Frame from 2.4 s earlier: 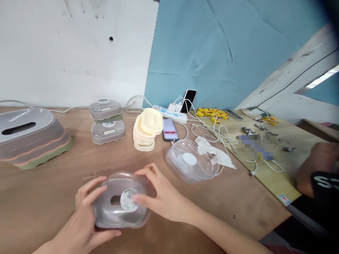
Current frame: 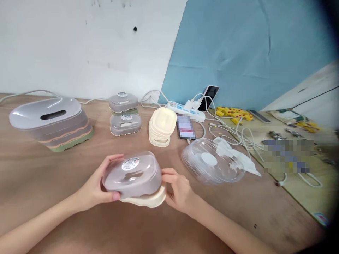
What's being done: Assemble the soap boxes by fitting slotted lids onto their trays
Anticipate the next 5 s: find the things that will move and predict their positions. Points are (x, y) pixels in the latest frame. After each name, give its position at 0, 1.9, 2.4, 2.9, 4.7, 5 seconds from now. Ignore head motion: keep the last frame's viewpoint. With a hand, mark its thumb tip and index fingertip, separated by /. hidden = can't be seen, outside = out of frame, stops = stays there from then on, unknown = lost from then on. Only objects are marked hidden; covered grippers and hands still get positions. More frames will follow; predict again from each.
clear lid with round label: (132, 170) (124, 110) stops
gray slotted soap box shell: (132, 179) (124, 117) stops
gray slotted soap box shell: (49, 116) (49, 116) hidden hidden (140, 174) (140, 175)
nested gray slotted shells: (55, 128) (55, 128) hidden hidden hidden (55, 120)
right hand: (163, 185)/(160, 181) (157, 186)/(150, 173) (160, 180)/(153, 171) (156, 187)/(162, 163) (150, 193)/(154, 182) (155, 191)/(154, 176)

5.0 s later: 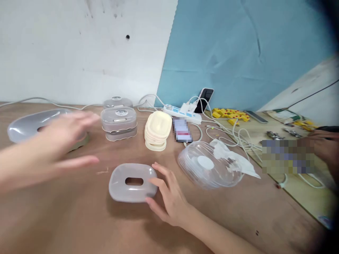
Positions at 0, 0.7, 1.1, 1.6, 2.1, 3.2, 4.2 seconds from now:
gray slotted soap box shell: (133, 182) (136, 184) (136, 192) (134, 172) (134, 178) (139, 193) (139, 193)
cream soap tray: (159, 125) (158, 125) (156, 125) (175, 184) (142, 198) (140, 192) (140, 192)
clear lid with round label: (209, 162) (209, 162) (209, 162) (209, 162) (209, 162) (209, 162) (154, 188)
left hand: (110, 165)/(117, 133) (125, 201)/(133, 162) (121, 216)/(133, 166) (126, 184)/(126, 152) (123, 198)/(130, 158) (124, 213)/(140, 175) (125, 214)/(132, 162)
right hand: (149, 198)/(148, 182) (156, 147)/(151, 135) (162, 147)/(149, 141) (197, 209)/(188, 201) (168, 192)/(156, 190) (184, 199)/(178, 185) (164, 174)/(159, 169)

